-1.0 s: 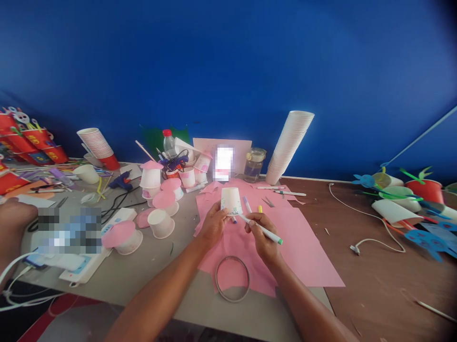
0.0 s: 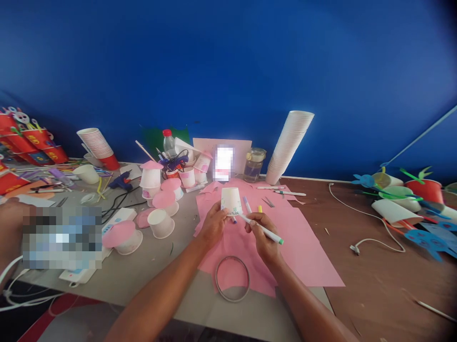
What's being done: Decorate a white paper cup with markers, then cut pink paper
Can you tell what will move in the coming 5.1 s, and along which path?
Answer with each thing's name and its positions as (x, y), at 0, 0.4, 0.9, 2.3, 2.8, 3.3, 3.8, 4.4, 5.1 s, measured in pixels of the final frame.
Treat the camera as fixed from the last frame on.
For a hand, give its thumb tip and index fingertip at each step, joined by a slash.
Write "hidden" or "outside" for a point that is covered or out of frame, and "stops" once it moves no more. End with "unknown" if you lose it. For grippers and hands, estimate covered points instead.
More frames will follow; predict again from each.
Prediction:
white marker with green end: (261, 228) (269, 223) (260, 221) (265, 229) stops
left hand: (229, 209)/(230, 202) (229, 209)/(231, 201) (236, 215)/(236, 203) (239, 219)/(233, 204) stops
right hand: (252, 221)/(248, 221) (263, 215)/(257, 207) (245, 220)/(255, 202) (256, 218)/(249, 216) stops

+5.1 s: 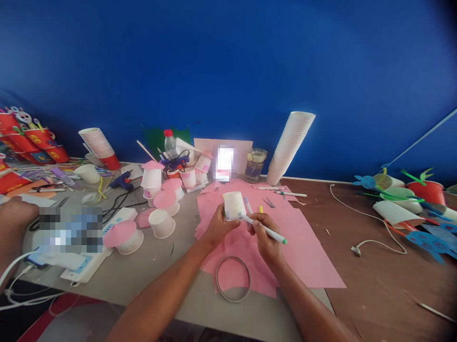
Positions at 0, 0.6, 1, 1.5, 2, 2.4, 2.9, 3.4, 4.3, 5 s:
right hand: (254, 219)/(250, 220) (254, 220)/(249, 220) (256, 219)/(251, 220) (257, 218)/(251, 219) (256, 218)/(250, 219) (257, 218)/(250, 219) (257, 218)/(251, 220) (258, 218)/(252, 220) (257, 218)/(252, 220) (261, 216)/(256, 210)

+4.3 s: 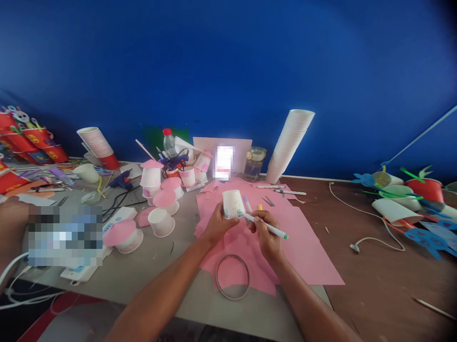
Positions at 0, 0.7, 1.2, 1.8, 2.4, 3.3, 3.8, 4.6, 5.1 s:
white marker with green end: (266, 225) (268, 224) (258, 230) (267, 227) (255, 229) stops
right hand: (256, 216)/(251, 218) (260, 214)/(255, 209) (248, 222)/(247, 209) (261, 218)/(253, 207) (249, 223)/(241, 218) stops

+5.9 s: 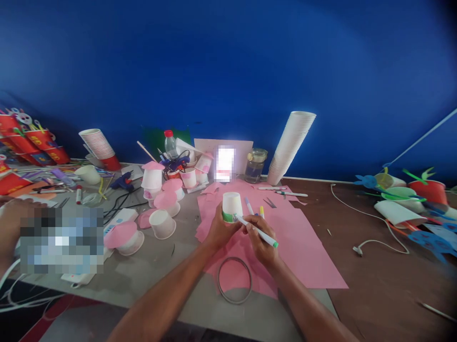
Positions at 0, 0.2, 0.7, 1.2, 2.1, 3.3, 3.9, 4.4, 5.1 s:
white marker with green end: (257, 231) (257, 230) (258, 230) (276, 223) (271, 229) stops
left hand: (243, 220)/(232, 202) (243, 220)/(232, 203) (243, 220)/(231, 203) (237, 219)/(240, 209) (236, 217)/(238, 207) stops
right hand: (248, 224)/(243, 221) (248, 224)/(243, 222) (250, 224)/(244, 222) (267, 215)/(265, 208) (259, 219)/(254, 220) stops

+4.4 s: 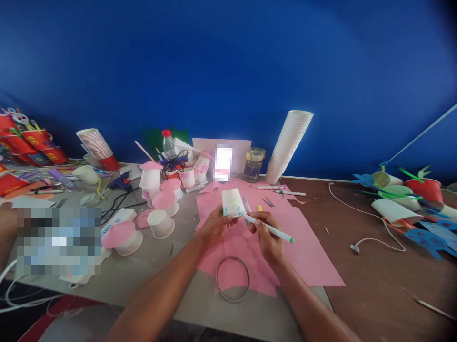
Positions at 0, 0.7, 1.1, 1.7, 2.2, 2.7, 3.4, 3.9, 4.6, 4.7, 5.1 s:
white marker with green end: (269, 227) (267, 227) (267, 228) (268, 227) (266, 227) (263, 231) (260, 230) (262, 229) stops
left hand: (234, 216)/(236, 206) (236, 217)/(236, 206) (236, 217)/(235, 206) (235, 217)/(235, 207) (236, 216)/(235, 206) (240, 218)/(232, 202) (242, 218)/(230, 197) stops
right hand: (257, 220)/(252, 220) (254, 220)/(250, 220) (254, 219)/(250, 220) (255, 220)/(251, 220) (254, 220)/(250, 220) (251, 223)/(247, 221) (248, 223)/(243, 221) (249, 222)/(245, 221) stops

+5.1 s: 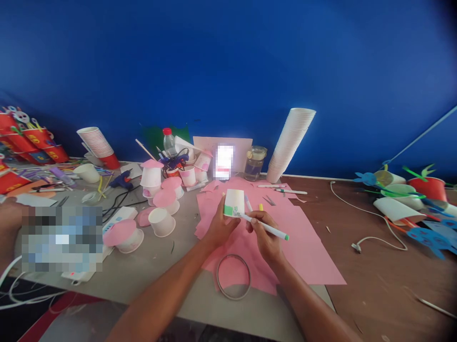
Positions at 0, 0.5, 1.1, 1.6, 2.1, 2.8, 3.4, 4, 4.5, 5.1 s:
white paper cup with green decoration: (234, 203) (234, 204) (234, 203) (234, 204) (234, 204) (235, 203) (226, 198) (216, 196) (225, 202) (252, 210)
white marker with green end: (265, 226) (260, 229) (262, 228) (262, 227) (262, 228) (261, 229) (273, 219) (265, 225) (269, 222) (273, 216)
left hand: (242, 216)/(231, 195) (241, 217)/(229, 194) (241, 217)/(230, 195) (241, 217)/(230, 194) (241, 217)/(231, 196) (241, 216)/(234, 198) (230, 208)/(231, 205) (224, 205)/(226, 208) (230, 211)/(232, 219) (235, 208)/(248, 219)
right hand: (253, 218)/(248, 219) (247, 222)/(243, 220) (249, 221)/(244, 221) (250, 220)/(245, 221) (249, 220)/(244, 220) (248, 220)/(245, 219) (265, 210)/(257, 207) (253, 217)/(246, 216) (261, 214)/(257, 202) (261, 212)/(263, 199)

